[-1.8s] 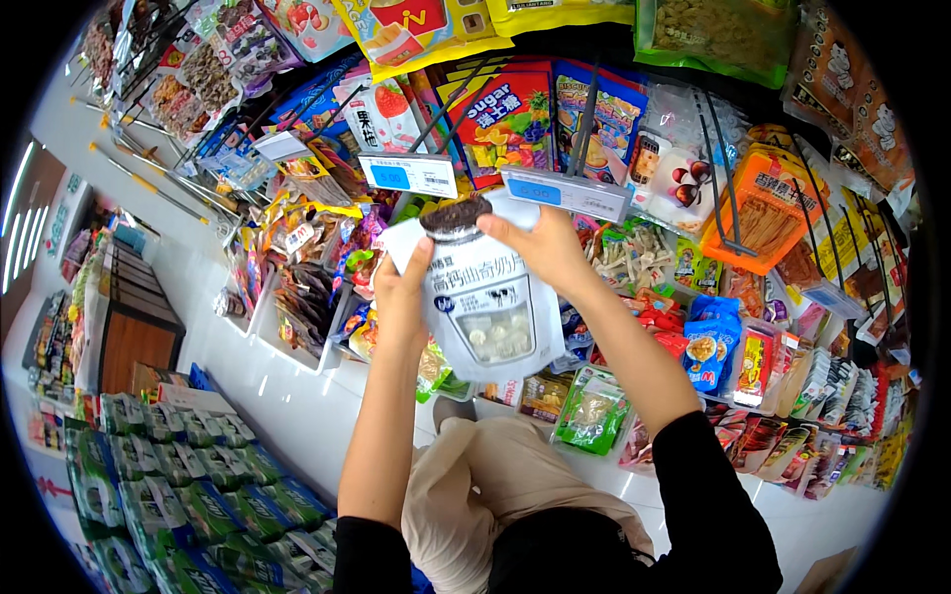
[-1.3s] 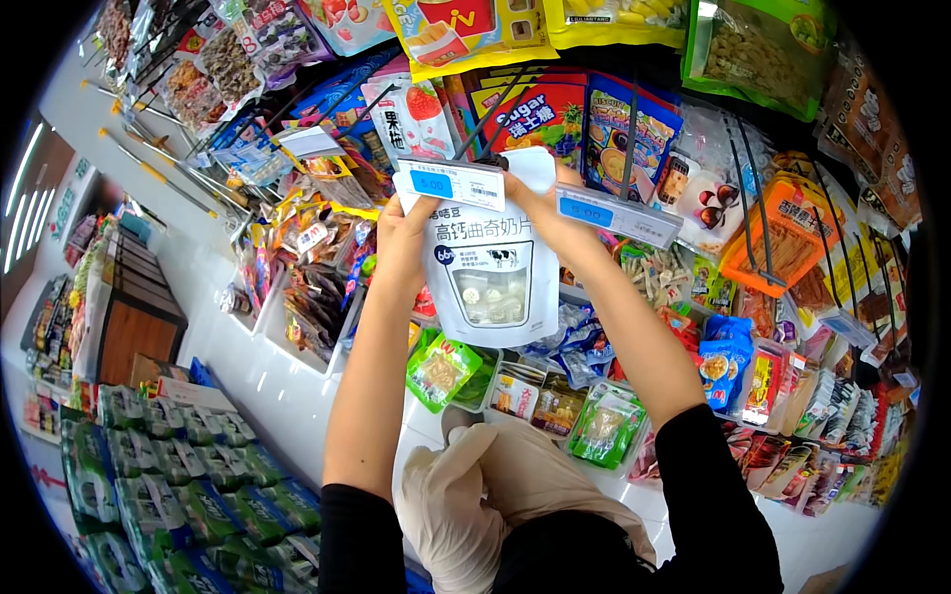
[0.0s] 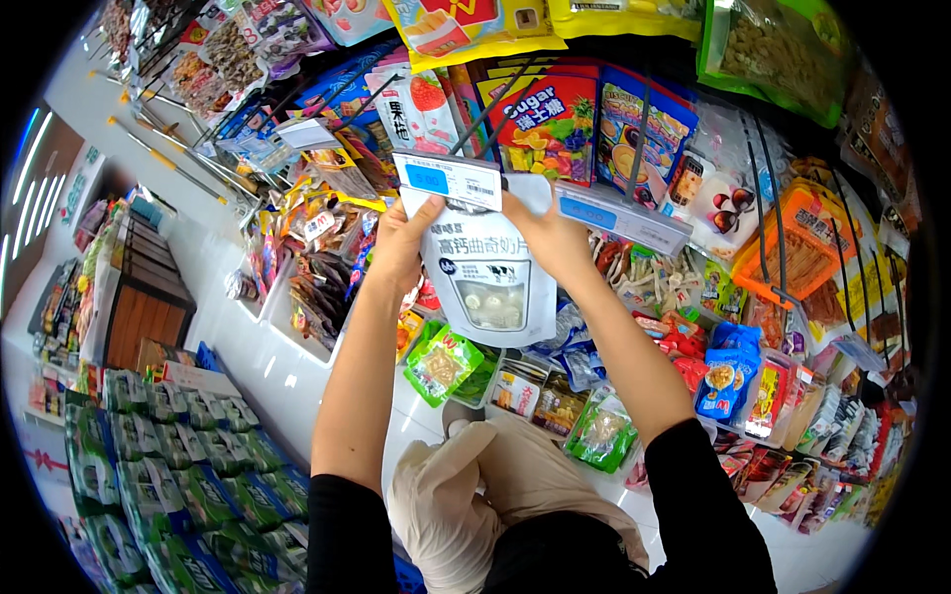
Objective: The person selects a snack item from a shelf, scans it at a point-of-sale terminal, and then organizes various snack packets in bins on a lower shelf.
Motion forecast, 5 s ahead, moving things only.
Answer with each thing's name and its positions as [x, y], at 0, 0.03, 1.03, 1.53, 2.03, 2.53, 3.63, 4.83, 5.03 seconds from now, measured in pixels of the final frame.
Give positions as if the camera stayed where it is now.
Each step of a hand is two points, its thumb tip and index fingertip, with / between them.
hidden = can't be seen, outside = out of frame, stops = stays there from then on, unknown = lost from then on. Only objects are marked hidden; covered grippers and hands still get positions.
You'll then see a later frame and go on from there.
white cookie milk-tablet pouch: [487, 261] [487, 267] [498, 319] [459, 289] [475, 243] [489, 243] [443, 339] [446, 334] [447, 331]
white cookie milk-tablet pouch: hidden hidden hidden [380, 315] [398, 315] [399, 308] hidden hidden hidden
red Sugar fruit candy bag: [541, 125] [541, 125] [541, 125] [541, 125] [541, 125] [541, 125] [541, 125] [536, 147] [540, 133]
left hand: [440, 200]/[442, 195] [441, 205]/[442, 200] [430, 318]/[444, 303] [360, 310]/[375, 301] [333, 316]/[348, 311] [327, 316]/[342, 307] [364, 313]/[382, 303] [368, 309]/[384, 299] [370, 311]/[391, 302]
right hand: [497, 202]/[511, 203] [499, 207]/[511, 208] [522, 255]/[526, 245] [484, 224]/[483, 217] [493, 175]/[488, 153] [501, 172]/[501, 154] [478, 237]/[467, 231] [554, 108]/[564, 94] [562, 93]/[596, 66]

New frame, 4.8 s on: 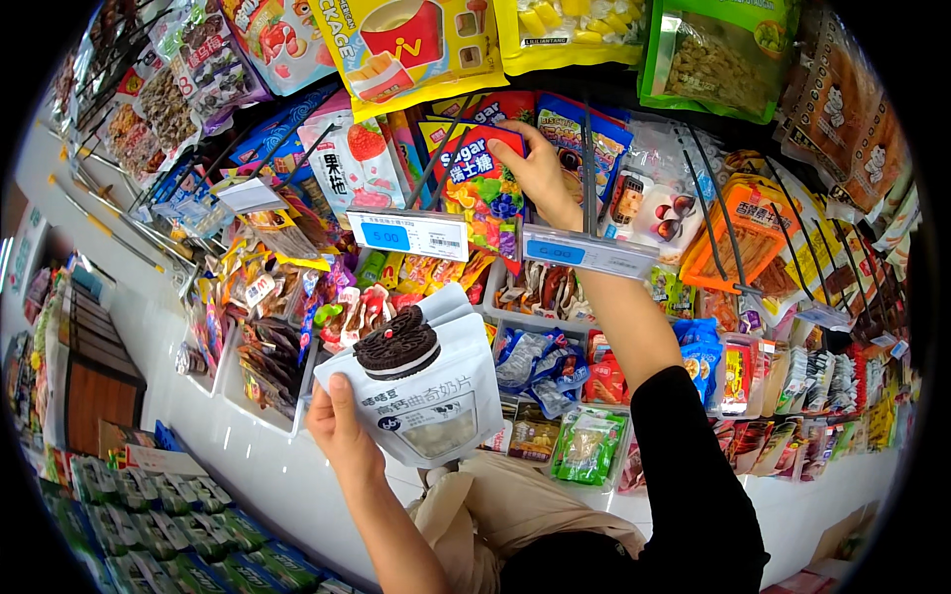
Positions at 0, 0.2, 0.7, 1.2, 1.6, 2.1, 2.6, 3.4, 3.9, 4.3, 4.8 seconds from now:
white cookie milk-tablet pouch: [419, 389] [420, 387] [424, 381] [427, 382] [390, 389] [308, 422] [279, 448] [403, 381] [428, 385] [425, 386] [432, 352]
red Sugar fruit candy bag: [478, 186] [480, 171] [479, 163] [480, 176] [464, 243] [433, 308] [456, 373] [568, 316] [593, 316] stops
bunch of red Sugar fruit candy bags: [483, 108] [476, 108] [468, 155] [459, 205] [453, 244] [419, 316] [451, 370] [538, 346] stops
left hand: [335, 376]/[350, 363] [338, 378]/[357, 365] [339, 375]/[357, 364] [344, 374]/[362, 361] [303, 384]/[318, 369] [219, 437]/[234, 432] [194, 475]/[200, 466] [310, 377]/[326, 363] [350, 368]/[354, 353] [344, 361]/[344, 361] [313, 374]/[312, 378]
right hand: [493, 144]/[501, 128] [498, 128]/[529, 96] [494, 120]/[542, 93] [497, 130]/[503, 130] [486, 170]/[495, 168] [480, 217]/[477, 208] [495, 298]/[487, 290] [623, 307]/[615, 310] [492, 350]/[500, 306] [463, 316]/[467, 294] [449, 284]/[459, 270]

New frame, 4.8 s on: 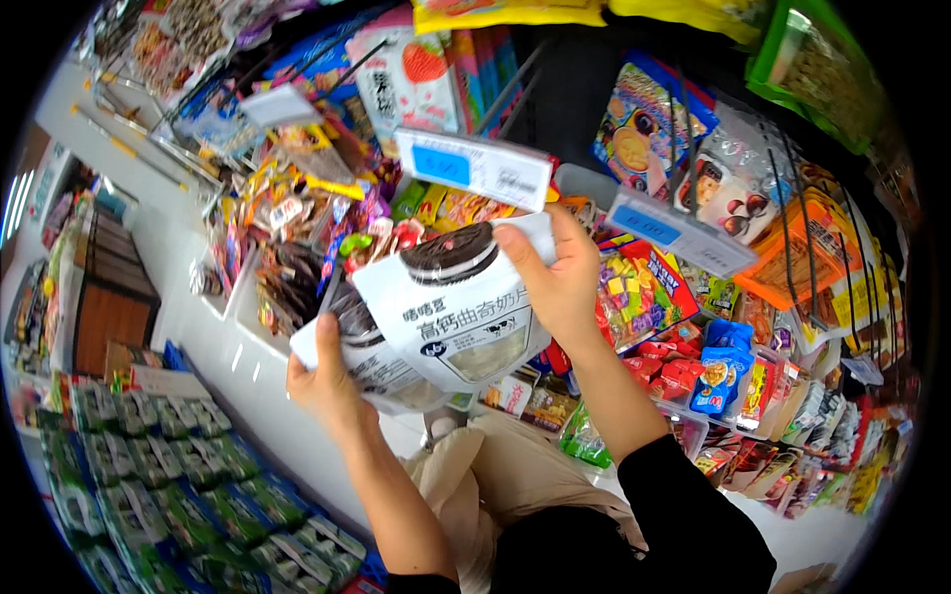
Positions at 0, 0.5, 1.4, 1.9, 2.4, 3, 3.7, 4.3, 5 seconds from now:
white cookie milk-tablet pouch: [461, 307] [470, 209] [432, 200] [523, 127] [538, 114] [538, 114] [538, 114] [538, 114] hidden
white cookie milk-tablet pouch: hidden hidden hidden hidden hidden [470, 276] [475, 189] [476, 179] [573, 122]
white cookie milk-tablet pouch: [364, 356] [352, 350] [363, 341] [403, 328] [466, 314] [467, 347] [418, 320] [409, 327] [448, 322]
left hand: [324, 319]/[323, 322] [265, 335]/[270, 333] [267, 328]/[274, 328] [305, 325]/[311, 316] [387, 315]/[378, 296] [385, 339]/[377, 314] [336, 334]/[321, 290] [325, 337]/[316, 307] [358, 323]/[345, 296]
right hand: [497, 236]/[509, 221] [532, 155]/[549, 154] [503, 181]/[523, 172] [560, 103]/[593, 90] [502, 275]/[495, 259] [519, 260]/[500, 246] [482, 169]/[495, 161] [492, 174]/[503, 174] [504, 262]/[484, 284]

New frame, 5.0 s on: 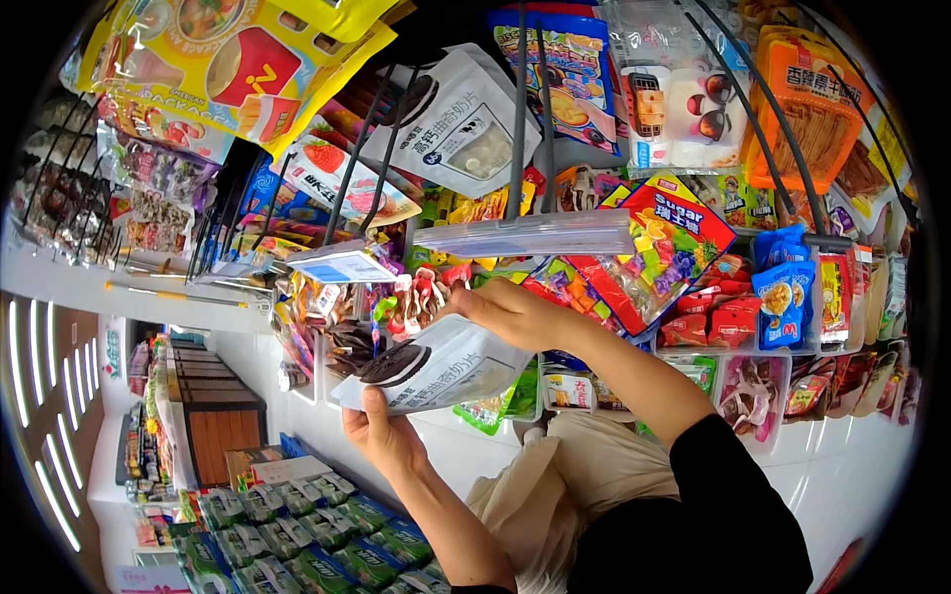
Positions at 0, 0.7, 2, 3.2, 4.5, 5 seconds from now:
white cookie milk-tablet pouch: hidden [384, 259] [399, 230] [458, 134] hidden hidden
white cookie milk-tablet pouch: [438, 368] [403, 369] [412, 385] [390, 244] [459, 108] [448, 136]
left hand: [368, 392]/[358, 372] [331, 408]/[324, 393] [335, 417]/[328, 398] [379, 376]/[371, 356] [372, 381]/[368, 358] [395, 368]/[394, 345]
right hand: [450, 305]/[455, 324] [404, 233]/[440, 246] [425, 249]/[433, 230] [402, 247]/[428, 242] [492, 152]/[515, 109] [711, 219]/[722, 212]

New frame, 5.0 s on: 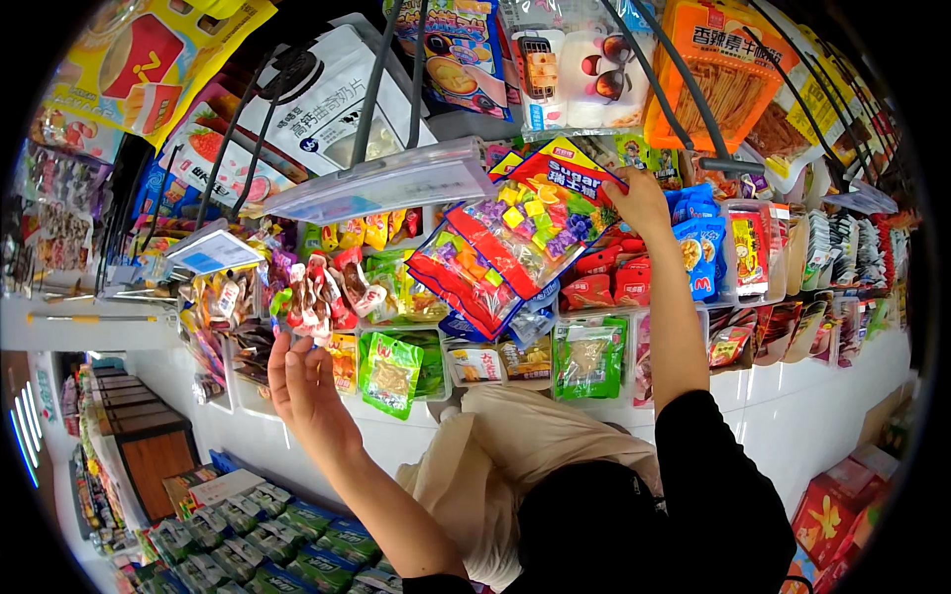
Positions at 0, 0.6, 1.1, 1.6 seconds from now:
red Sugar fruit candy bag: [538, 215] [369, 372] [264, 257] [283, 237]
left hand: [288, 359]/[285, 335] [284, 370]/[281, 348] [254, 397]/[260, 369] [260, 391]/[266, 367]
right hand: [612, 182]/[624, 176] [365, 296]/[361, 278] [260, 219]/[263, 201] [251, 211]/[257, 192]

